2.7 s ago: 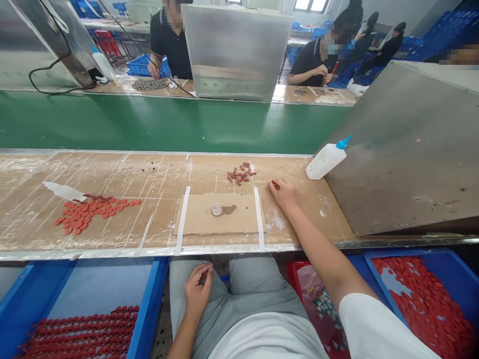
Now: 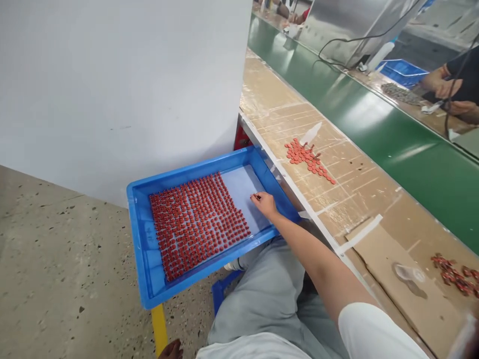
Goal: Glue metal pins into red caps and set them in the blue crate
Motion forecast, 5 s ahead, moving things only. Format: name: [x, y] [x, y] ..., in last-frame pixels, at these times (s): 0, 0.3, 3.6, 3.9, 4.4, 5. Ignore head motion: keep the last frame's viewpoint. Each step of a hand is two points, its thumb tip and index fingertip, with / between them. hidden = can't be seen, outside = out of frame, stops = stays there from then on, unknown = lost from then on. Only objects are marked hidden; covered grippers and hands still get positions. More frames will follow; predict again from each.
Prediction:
right hand: [252, 195]/[254, 200] [247, 196]/[249, 199] [252, 217]/[250, 216] [251, 216]/[248, 215] [248, 211]/[245, 210] [246, 208]/[244, 205]

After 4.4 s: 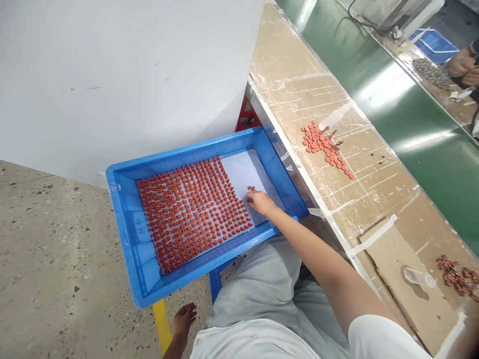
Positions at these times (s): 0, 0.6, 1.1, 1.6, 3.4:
right hand: [251, 203]/[247, 200] [249, 199]/[246, 196] [246, 197]/[242, 191] [246, 197]/[240, 190] [253, 199]/[255, 195]

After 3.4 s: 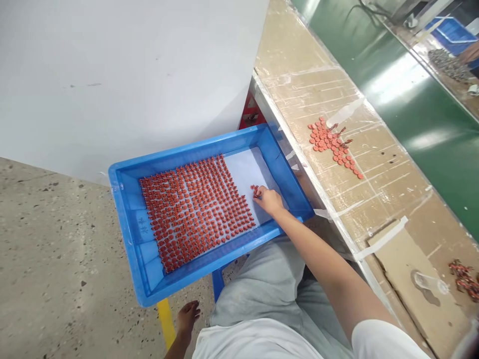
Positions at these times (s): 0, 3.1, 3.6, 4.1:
right hand: [256, 199]/[258, 195] [248, 192]/[244, 185] stops

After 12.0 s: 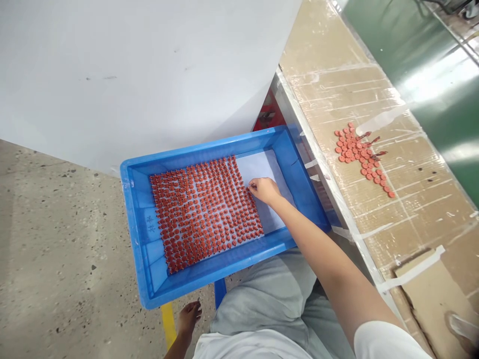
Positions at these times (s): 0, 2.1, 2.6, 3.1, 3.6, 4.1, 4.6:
red cap with metal pin: hidden [275, 195] [277, 192] [273, 191] [263, 180] [248, 182] [247, 182]
right hand: [251, 187]/[250, 186] [276, 197]/[273, 197] [281, 194]/[279, 186] [273, 191]/[275, 188] [263, 184]/[260, 177] [249, 186]/[244, 179] [250, 186]/[243, 180]

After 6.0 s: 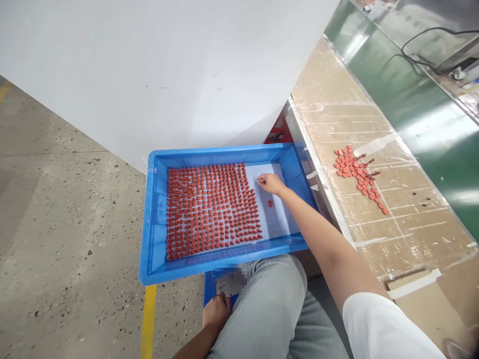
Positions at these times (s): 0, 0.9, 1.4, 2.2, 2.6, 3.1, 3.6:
red cap with metal pin: [270, 201] [266, 192] [262, 188] [253, 185] stops
right hand: [260, 186]/[257, 182] [268, 197]/[262, 192] [263, 192]/[261, 186] [255, 187]/[250, 180] [257, 187]/[250, 180] [259, 185]/[254, 178] [267, 210]/[271, 208]

